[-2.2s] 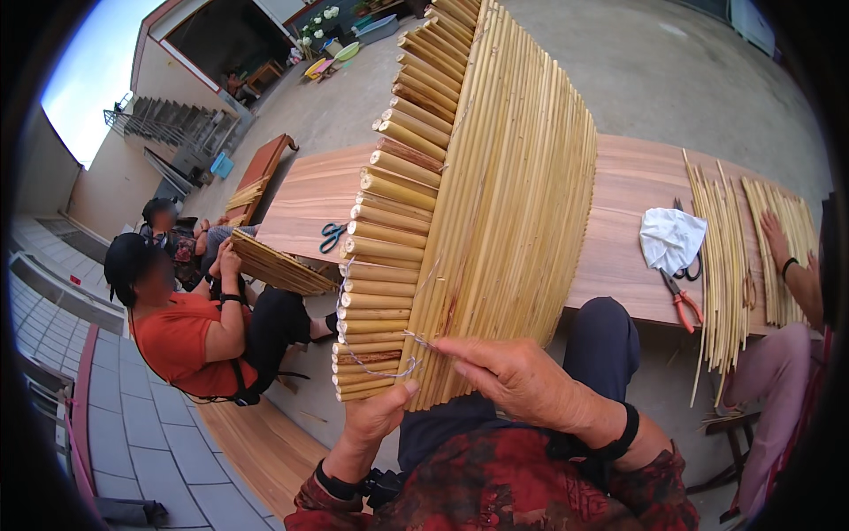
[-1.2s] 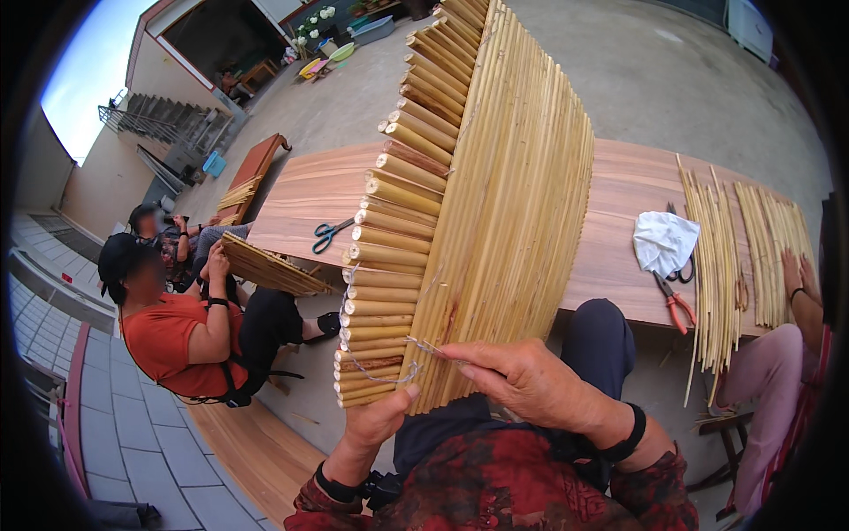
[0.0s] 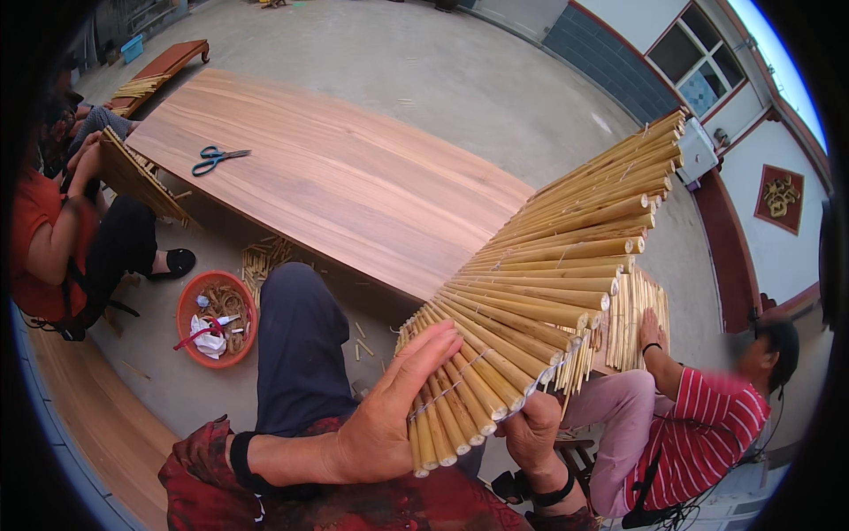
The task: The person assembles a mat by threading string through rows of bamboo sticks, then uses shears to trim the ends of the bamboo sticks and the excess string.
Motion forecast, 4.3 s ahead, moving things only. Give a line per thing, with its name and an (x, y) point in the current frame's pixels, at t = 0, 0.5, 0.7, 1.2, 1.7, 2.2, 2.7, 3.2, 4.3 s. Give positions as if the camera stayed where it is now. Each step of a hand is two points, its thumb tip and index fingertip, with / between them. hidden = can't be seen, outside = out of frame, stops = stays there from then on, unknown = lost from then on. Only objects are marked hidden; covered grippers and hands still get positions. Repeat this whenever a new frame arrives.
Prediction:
bamboo stick mat: (531, 285) (538, 326) (536, 324) (536, 333) (531, 331) (538, 336) (538, 326) (551, 308) (553, 292)
left hand: (457, 429)/(452, 337) (487, 458)/(485, 364) (481, 452)/(481, 375) (477, 461)/(479, 413) (476, 467)/(478, 418) (476, 470)/(477, 432) (464, 462)/(478, 423) (456, 447)/(472, 388) (461, 431)/(491, 383)
right hand: (495, 399)/(487, 377) (516, 427)/(518, 402) (516, 429)/(517, 404) (519, 438)/(523, 410) (521, 441)/(525, 414) (521, 447)/(527, 419) (509, 443)/(514, 412) (477, 432)/(483, 409) (501, 428)/(506, 402)

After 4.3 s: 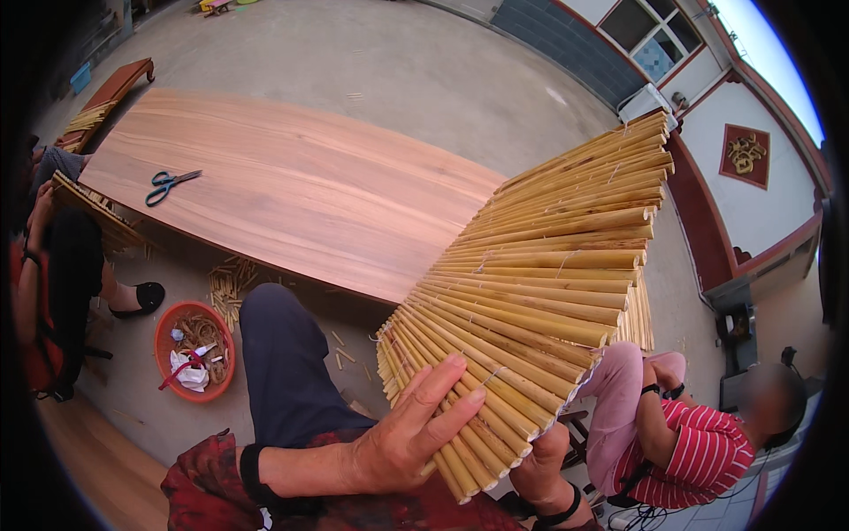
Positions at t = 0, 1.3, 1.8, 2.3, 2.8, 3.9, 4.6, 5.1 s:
bamboo stick mat: (531, 285) (518, 275) (523, 294) (537, 322) (547, 328) (530, 285) (512, 278) (511, 277)
left hand: (456, 438)/(478, 393) (442, 426)/(470, 382) (452, 445)/(498, 386) (487, 447)/(506, 410) (515, 406)/(509, 399) (474, 418)/(506, 370) (465, 409)/(487, 358) unknown
right hand: (496, 427)/(496, 401) (531, 393)/(484, 363) (514, 414)/(511, 386) unknown

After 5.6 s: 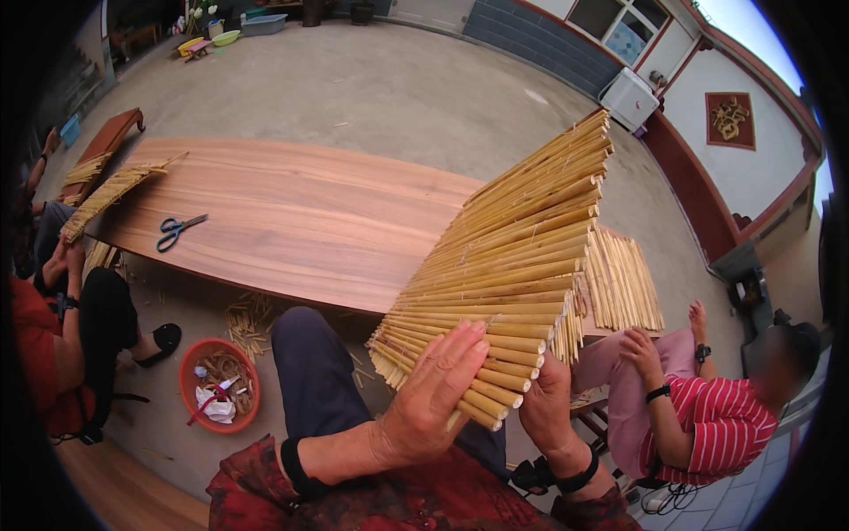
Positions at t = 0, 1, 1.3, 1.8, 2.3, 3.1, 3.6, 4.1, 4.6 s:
bamboo stick mat: (501, 272) (497, 261) (496, 261) (403, 243) (364, 259) (355, 258) stops
red-handled pliers: hidden hidden hidden (520, 308) (520, 308) (513, 318) (543, 300) (411, 368) (402, 363)
left hand: (471, 399)/(485, 345) (476, 392)/(494, 339) (474, 383)/(488, 332) (390, 328)/(426, 294) (369, 361)/(386, 340) (343, 361)/(366, 343) (397, 385)/(399, 366) (407, 377)/(413, 382) (401, 374)/(406, 377)
right hand: (512, 361)/(500, 333) (512, 344)/(498, 321) (523, 321)/(503, 309) (452, 272)/(442, 262) (450, 354)/(440, 337) (523, 321)/(524, 317) (556, 312)/(551, 302) (430, 375)/(431, 368) (414, 369)/(416, 363)

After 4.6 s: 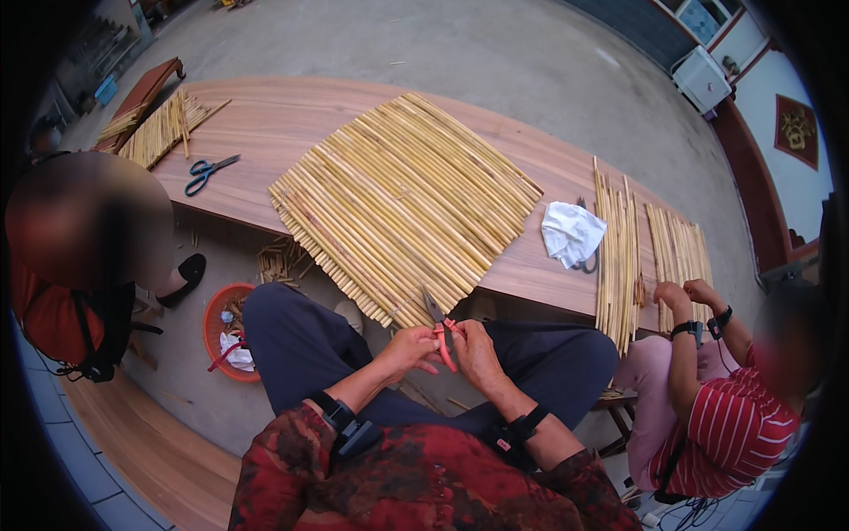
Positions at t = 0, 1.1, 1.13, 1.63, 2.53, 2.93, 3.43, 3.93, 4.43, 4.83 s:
red-handled pliers: (442, 328) (440, 318) (440, 318) (440, 320) (440, 311) (442, 307) (437, 306) (441, 311) (578, 255) (576, 293)
left hand: (439, 341)/(444, 344) (442, 338)/(446, 342) (442, 339)/(446, 343) (441, 339)/(445, 343) (371, 297)/(359, 297) (373, 306)/(367, 309) (396, 310)/(389, 300) (392, 308)/(386, 300) (386, 303)/(388, 297) (365, 305)/(373, 304)
right hand: (454, 336)/(457, 330) (444, 337)/(457, 326) (443, 338)/(457, 327) (441, 337)/(456, 326) (451, 334)/(457, 312) (452, 329)/(459, 308) (449, 330)/(456, 312) (454, 329)/(461, 314) (583, 282)/(585, 269) (573, 308)/(582, 303)

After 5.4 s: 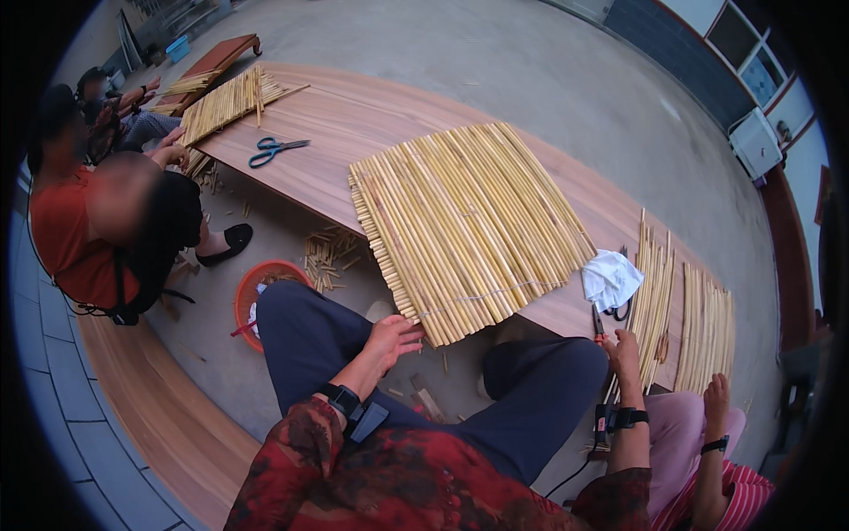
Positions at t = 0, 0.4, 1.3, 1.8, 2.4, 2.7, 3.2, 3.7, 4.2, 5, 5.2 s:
bamboo stick mat: (467, 226) (462, 225) (453, 225) (450, 225) (462, 229) (450, 224) (417, 231) (399, 242) (399, 245) (385, 234) (383, 233)
needle with gray string: hidden hidden hidden hidden hidden hidden hidden hidden hidden (331, 312) (347, 306)
left hand: (410, 317)/(413, 315) (393, 296)/(395, 299) (415, 311)/(422, 314) (417, 326)/(423, 334) (420, 321)/(426, 331) (350, 229)/(372, 233) (309, 241)/(314, 227) (315, 297)/(320, 276) (319, 334)/(334, 330) (298, 305)/(312, 305) (299, 305)/(312, 307)
right hand: (604, 341)/(616, 330) (496, 334)/(493, 323) (444, 316)/(452, 318) (488, 342)/(484, 365) (514, 322)/(513, 310) (527, 323)/(526, 305) (518, 320)/(509, 309) (473, 348)/(487, 306) (437, 369)/(418, 319) (344, 318)/(345, 311) (350, 304)/(355, 301)

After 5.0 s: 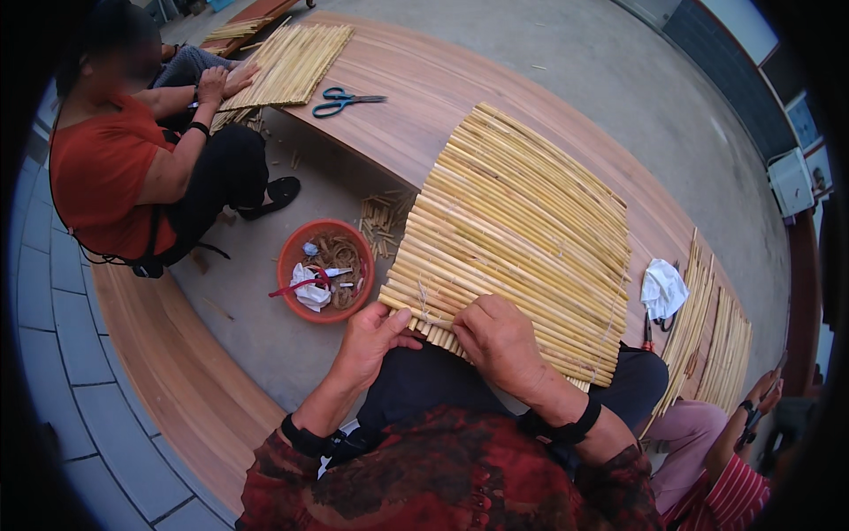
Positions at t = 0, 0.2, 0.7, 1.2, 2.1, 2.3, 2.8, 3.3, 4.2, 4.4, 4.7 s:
bamboo stick mat: (515, 246) (512, 244) (516, 241) (508, 235) (511, 242) (511, 243) (514, 247) (527, 254) (529, 260) (527, 256) (556, 272)
needle with gray string: (444, 323) (461, 316) (462, 302) hidden hidden hidden (497, 312) hidden hidden hidden hidden
left hand: (405, 310)/(414, 306) (406, 311)/(414, 308) (407, 312)/(414, 307) (415, 318)/(425, 307) (412, 321)/(423, 312) (414, 324)/(426, 311) (411, 318)/(425, 309) (394, 313)/(409, 306) (378, 294)/(382, 279) (369, 285)/(374, 270) (369, 285)/(375, 272)
right hand: (458, 330)/(463, 324) (465, 314)/(470, 311) (468, 296)/(470, 294) (440, 289)/(446, 286) (439, 320)/(441, 312) (430, 312)/(439, 307) (501, 306)/(497, 310) (527, 401)/(526, 390) (539, 415)/(538, 404) (563, 408)/(563, 399) (586, 390)/(590, 378)

